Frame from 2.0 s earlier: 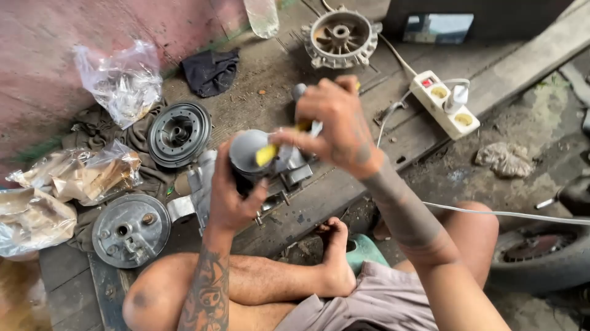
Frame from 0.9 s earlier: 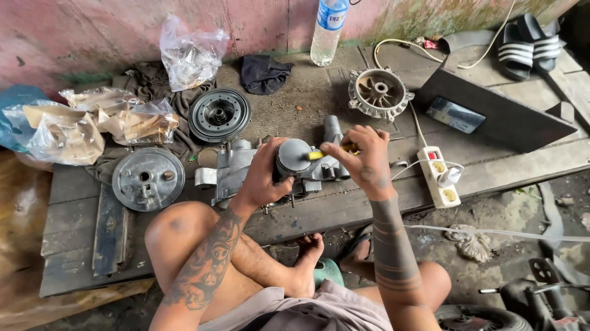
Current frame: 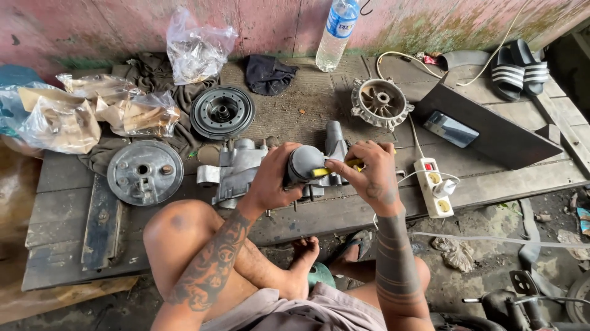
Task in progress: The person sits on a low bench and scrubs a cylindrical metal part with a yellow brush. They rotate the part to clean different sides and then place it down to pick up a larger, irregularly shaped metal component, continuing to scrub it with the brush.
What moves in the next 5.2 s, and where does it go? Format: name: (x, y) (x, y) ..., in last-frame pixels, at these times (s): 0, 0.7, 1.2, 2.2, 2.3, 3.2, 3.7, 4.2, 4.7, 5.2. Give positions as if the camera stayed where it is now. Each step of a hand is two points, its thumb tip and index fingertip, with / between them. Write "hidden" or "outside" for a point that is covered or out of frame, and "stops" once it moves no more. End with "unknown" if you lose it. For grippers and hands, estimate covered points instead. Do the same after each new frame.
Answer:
yellow brush: (324, 171) (325, 155) (328, 155) (323, 158) (330, 148) (335, 157) (325, 148) (332, 150) (334, 153) (333, 160)
right hand: (324, 165)/(348, 169) (301, 160)/(327, 158) (300, 160)/(326, 159) (325, 151)/(346, 152) (334, 143)/(355, 143) (339, 152)/(355, 154) (328, 142)/(349, 146) (333, 150)/(359, 152) (338, 152)/(364, 157) (344, 167)/(351, 166)

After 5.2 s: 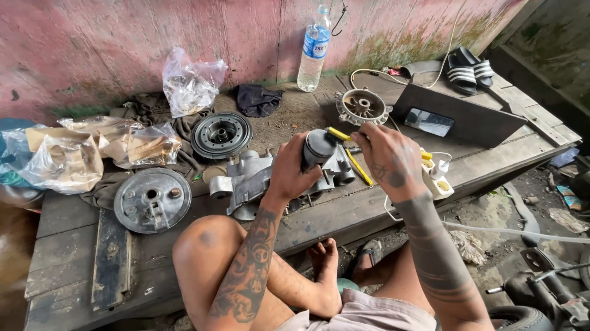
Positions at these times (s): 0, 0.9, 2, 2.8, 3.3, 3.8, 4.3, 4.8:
yellow brush: (344, 137) (320, 138) (350, 139) (336, 152) (336, 153) (339, 150) (340, 142) (340, 131)
right hand: (356, 140)/(362, 140) (344, 139)/(340, 141) (359, 140)/(358, 139) (348, 149)/(346, 153) (346, 152)/(344, 148) (350, 148)/(347, 149) (351, 141)/(350, 142) (349, 128)/(351, 128)

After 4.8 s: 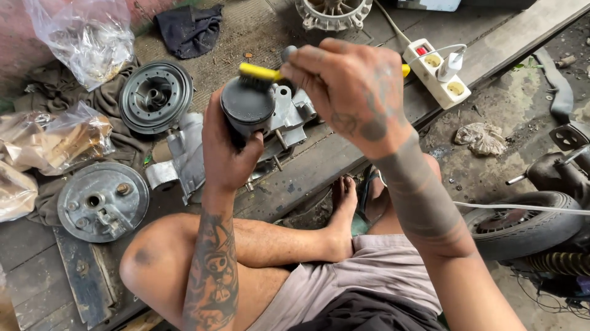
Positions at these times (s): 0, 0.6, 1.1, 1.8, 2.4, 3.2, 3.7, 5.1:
yellow brush: (269, 74) (255, 106) (254, 101) (278, 122) (299, 87) (282, 109) (275, 91) (237, 103)
left hand: (259, 135)/(238, 88) (260, 134)/(241, 90) (257, 135)/(240, 92) (260, 135)/(241, 95) (255, 137)/(237, 91) (257, 138)/(239, 91) (257, 136)/(237, 89) (259, 136)/(258, 96)
right hand: (279, 68)/(289, 61) (265, 100)/(279, 96) (266, 95)/(286, 97) (293, 115)/(299, 112) (315, 84)/(321, 84) (295, 104)/(297, 97) (288, 86)/(293, 81) (251, 92)/(248, 85)

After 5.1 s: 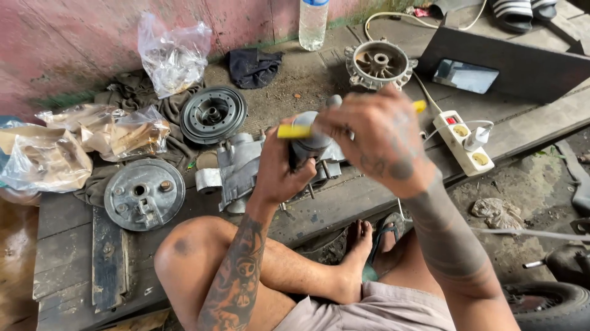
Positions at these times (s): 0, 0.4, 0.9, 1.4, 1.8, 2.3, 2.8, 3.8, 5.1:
yellow brush: (302, 131) (342, 145) (347, 153) (358, 142) (342, 157) (332, 156) (344, 149) (367, 125) (350, 120)
grey cylindrical metal piston: (311, 137) (317, 134) (317, 134) (317, 135) (319, 138) (322, 138) (326, 134) (317, 135) (316, 134)
left hand: (314, 161)/(316, 130) (319, 165)/(307, 118) (324, 162)/(301, 120) (328, 162)/(301, 122) (330, 165)/(301, 125) (335, 164)/(303, 126) (339, 164)/(309, 125) (328, 164)/(301, 123) (327, 160)/(304, 121)
right hand: (317, 125)/(315, 120) (349, 142)/(350, 137) (356, 151)/(357, 149) (369, 143)/(372, 141) (348, 157)/(351, 154) (339, 158)/(349, 148) (343, 146)/(355, 141) (377, 122)/(376, 121) (360, 118)/(361, 115)

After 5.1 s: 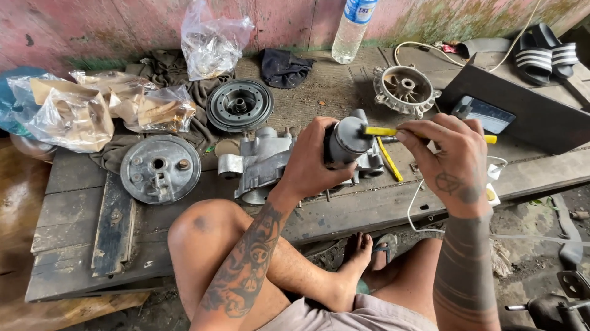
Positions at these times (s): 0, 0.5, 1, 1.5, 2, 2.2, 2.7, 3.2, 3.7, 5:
yellow brush: (387, 132) (395, 145) (396, 141) (399, 138) (386, 145) (378, 156) (372, 159) (378, 163) (378, 158) (381, 162)
left hand: (354, 166)/(339, 126) (348, 166)/(337, 126) (345, 166)/(340, 125) (343, 168)/(342, 116) (341, 167)/(336, 118) (339, 167)/(344, 122) (335, 159)/(339, 116) (340, 160)/(345, 123) (353, 172)/(344, 120) (351, 169)/(346, 123)
right hand: (397, 132)/(398, 129) (404, 145)/(406, 141) (403, 141)/(407, 139) (408, 137)/(411, 135) (395, 146)/(397, 143) (387, 154)/(390, 152) (377, 157)/(381, 154) (384, 165)/(387, 159) (387, 162)/(391, 152) (390, 164)/(394, 157)

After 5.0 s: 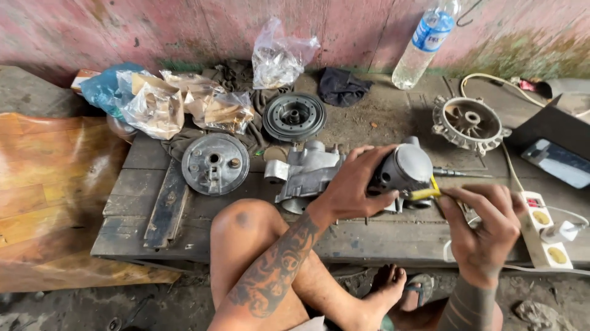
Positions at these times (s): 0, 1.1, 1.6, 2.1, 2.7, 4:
yellow brush: (431, 192) (448, 177) (452, 182) (443, 183) (419, 190) (432, 183)
grey cylindrical metal piston: (407, 167) (405, 166) (402, 168) (398, 167) stops
left hand: (397, 194)/(400, 147) (412, 201)/(402, 147) (399, 200)/(400, 152) (400, 195)/(392, 144) (400, 195)/(398, 143) (401, 194)/(387, 142)
right hand: (441, 196)/(447, 190) (458, 181)/(461, 177) (464, 183)/(464, 181) (453, 185)/(457, 185) (430, 188)/(429, 187) (443, 183)/(439, 178)

